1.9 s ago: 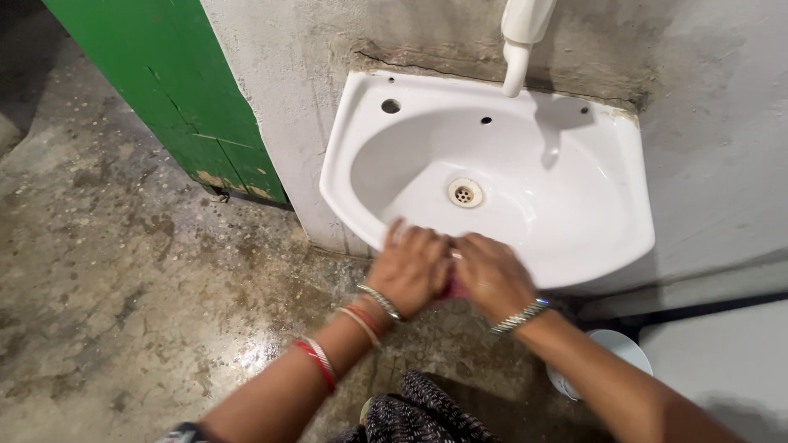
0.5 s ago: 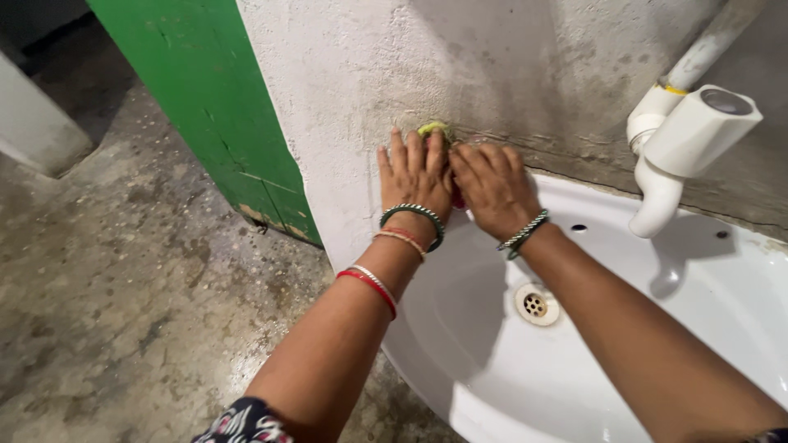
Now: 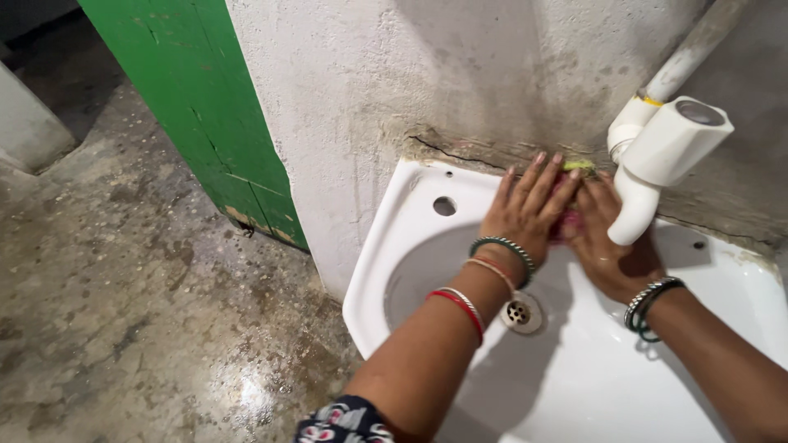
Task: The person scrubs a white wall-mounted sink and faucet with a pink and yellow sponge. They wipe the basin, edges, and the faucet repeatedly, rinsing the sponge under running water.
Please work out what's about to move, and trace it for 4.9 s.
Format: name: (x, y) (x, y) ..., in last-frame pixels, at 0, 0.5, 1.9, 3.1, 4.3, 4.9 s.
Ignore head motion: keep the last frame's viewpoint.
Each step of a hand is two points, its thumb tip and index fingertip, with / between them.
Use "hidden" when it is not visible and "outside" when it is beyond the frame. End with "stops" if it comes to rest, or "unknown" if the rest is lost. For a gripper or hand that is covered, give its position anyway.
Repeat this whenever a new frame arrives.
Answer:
pink and yellow scrubbing sponge: (569, 203) (541, 194) (662, 72) (723, 54) (738, 135) (739, 124)
left hand: (563, 227)/(572, 168) (526, 202)/(535, 168) (618, 65)/(687, 54) (649, 58)/(661, 61) (708, 86)/(687, 109) (697, 87)/(683, 108)
right hand: (570, 226)/(576, 181) (552, 211)/(547, 178) (692, 55)/(692, 35) (747, 18)/(727, 28) outside/(787, 104) (768, 128)/(697, 125)

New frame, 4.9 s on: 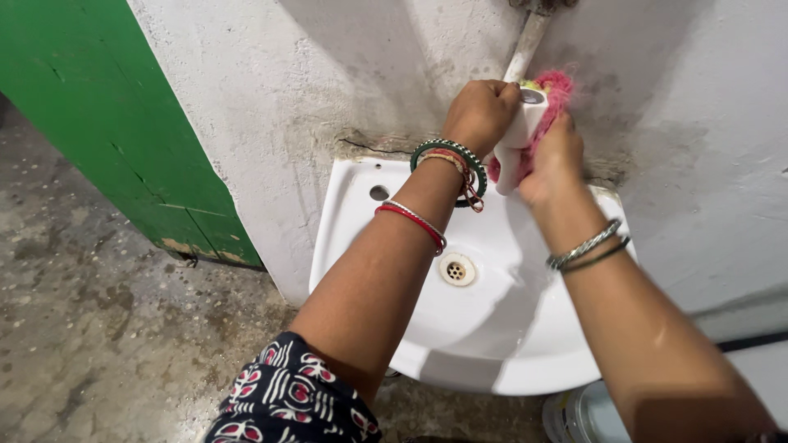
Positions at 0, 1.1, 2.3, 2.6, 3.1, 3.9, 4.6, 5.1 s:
pink and yellow scrubbing sponge: (548, 108) (490, 98) (510, 71) (520, 46) (513, 54) (519, 29) (504, 52) (515, 35)
left hand: (516, 87)/(515, 102) (469, 62)/(493, 74) (498, 87)/(477, 59) (487, 56)/(495, 23) (492, 74)/(518, 38) (498, 54)/(517, 16) (488, 75)/(502, 35) (494, 64)/(509, 19)
right hand: (561, 109)/(527, 112) (489, 107)/(493, 91) (536, 103)/(525, 65) (533, 78)/(520, 50) (522, 97)/(515, 59) (545, 55)/(534, 23) (531, 79)/(511, 50) (536, 64)/(521, 33)

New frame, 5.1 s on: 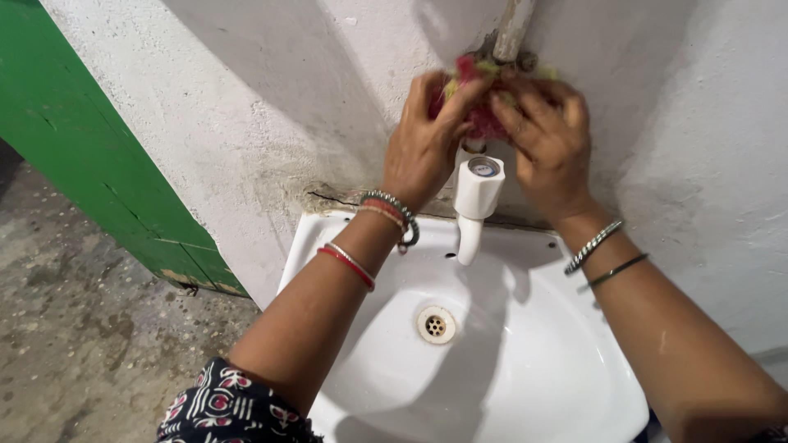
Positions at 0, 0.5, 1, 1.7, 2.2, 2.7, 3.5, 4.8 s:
pink and yellow scrubbing sponge: (486, 98) (484, 89) (475, 122) (461, 167) (461, 169) (457, 178) (478, 108) (483, 141)
left hand: (467, 125)/(478, 84) (474, 121)/(487, 82) (468, 145)/(488, 110) (449, 157)/(456, 149) (445, 162)/(451, 155) (446, 171)/(452, 160) (443, 114)/(463, 88) (455, 135)/(446, 108)
right hand: (511, 126)/(490, 98) (516, 116)/(501, 87) (492, 158)/(485, 119) (501, 181)/(477, 158) (508, 174)/(486, 153) (507, 184)/(492, 159) (506, 131)/(489, 108) (500, 127)/(502, 123)

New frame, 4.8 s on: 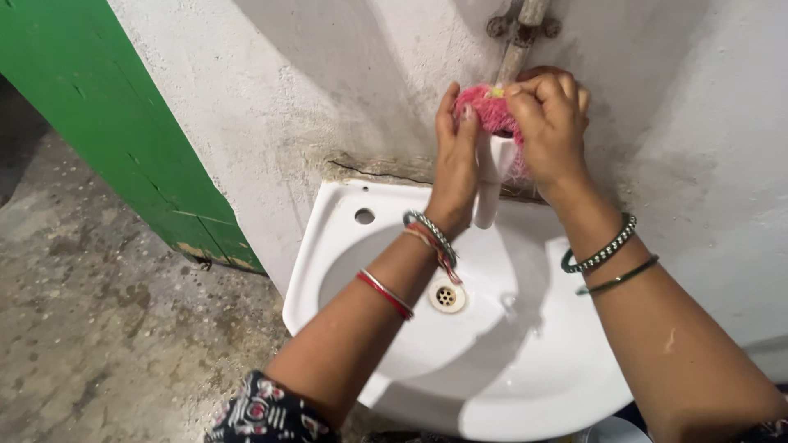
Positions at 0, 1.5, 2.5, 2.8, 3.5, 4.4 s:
pink and yellow scrubbing sponge: (492, 113) (502, 158) (507, 188) (514, 189) (503, 194) (436, 266)
left hand: (466, 105)/(457, 80) (484, 124)/(511, 116) (490, 117)/(518, 115) (525, 131)/(510, 127) (526, 132)/(515, 116) (399, 235)/(432, 228)
right hand: (510, 98)/(512, 96) (525, 159)/(532, 133) (534, 158)/(512, 152) (450, 207)/(525, 179) (473, 174)/(485, 176) (458, 253)/(453, 243)

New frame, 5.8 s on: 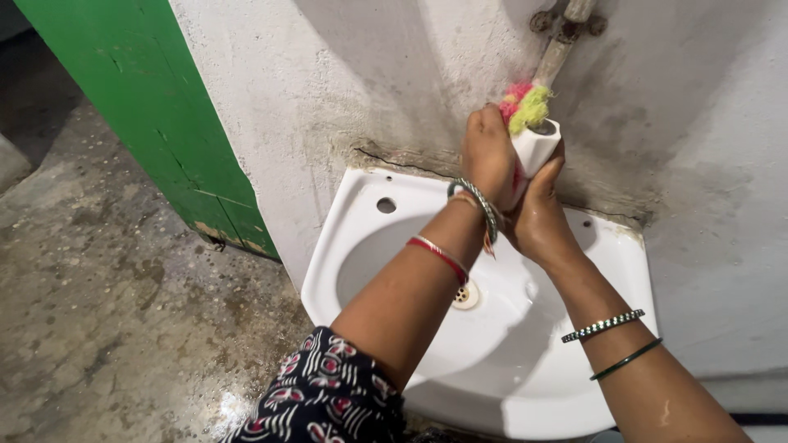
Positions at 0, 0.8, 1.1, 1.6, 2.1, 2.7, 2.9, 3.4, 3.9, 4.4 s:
pink and yellow scrubbing sponge: (522, 112) (497, 118) (510, 111) (522, 98) (557, 98) (524, 134) (523, 120) (563, 13) (528, 93) (553, 71)
left hand: (490, 106)/(499, 116) (478, 120)/(488, 127) (497, 121)/(490, 122) (500, 103)/(498, 106) (562, 126)/(527, 62) (550, 187)/(510, 162) (545, 191)/(514, 180) (485, 62)/(457, 20) (516, 103)/(509, 73) (521, 92)/(530, 53)
right hand: (563, 160)/(521, 140) (487, 225)/(546, 146) (560, 163)/(497, 161) (496, 208)/(533, 155) (654, 97)/(648, 79) (529, 99)/(531, 91) (532, 99)/(541, 72) (525, 49)/outside (558, 132)/(546, 92) (560, 106)/(558, 67)

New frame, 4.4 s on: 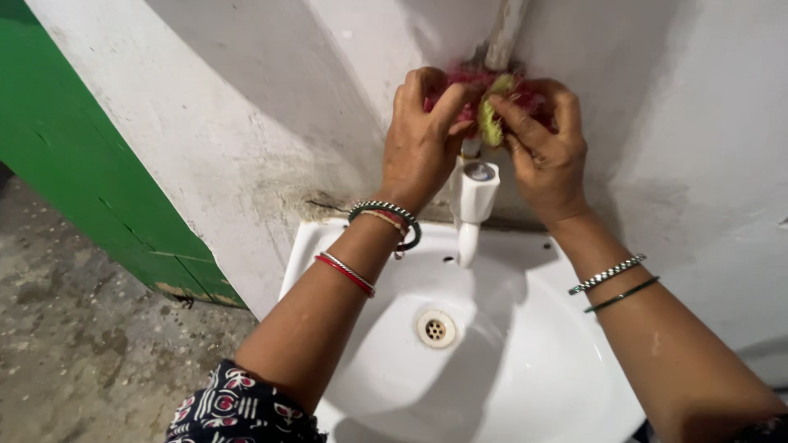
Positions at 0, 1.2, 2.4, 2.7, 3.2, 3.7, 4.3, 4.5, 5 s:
pink and yellow scrubbing sponge: (490, 105) (481, 129) (483, 94) (477, 141) (483, 118) (488, 90) (476, 126) (484, 89) (486, 96)
left hand: (465, 126)/(465, 91) (455, 148)/(474, 110) (456, 111)/(469, 74) (452, 160)/(468, 126) (460, 132)/(478, 99) (467, 104)/(479, 65) (451, 140)/(468, 105) (461, 102)/(470, 62) (460, 112)/(465, 63)
right hand: (503, 136)/(493, 103) (500, 154)/(485, 117) (510, 117)/(488, 85) (489, 171)/(478, 137) (506, 150)/(489, 110) (515, 115)/(497, 79) (495, 154)/(478, 117) (508, 115)/(491, 79) (511, 118)/(489, 83)

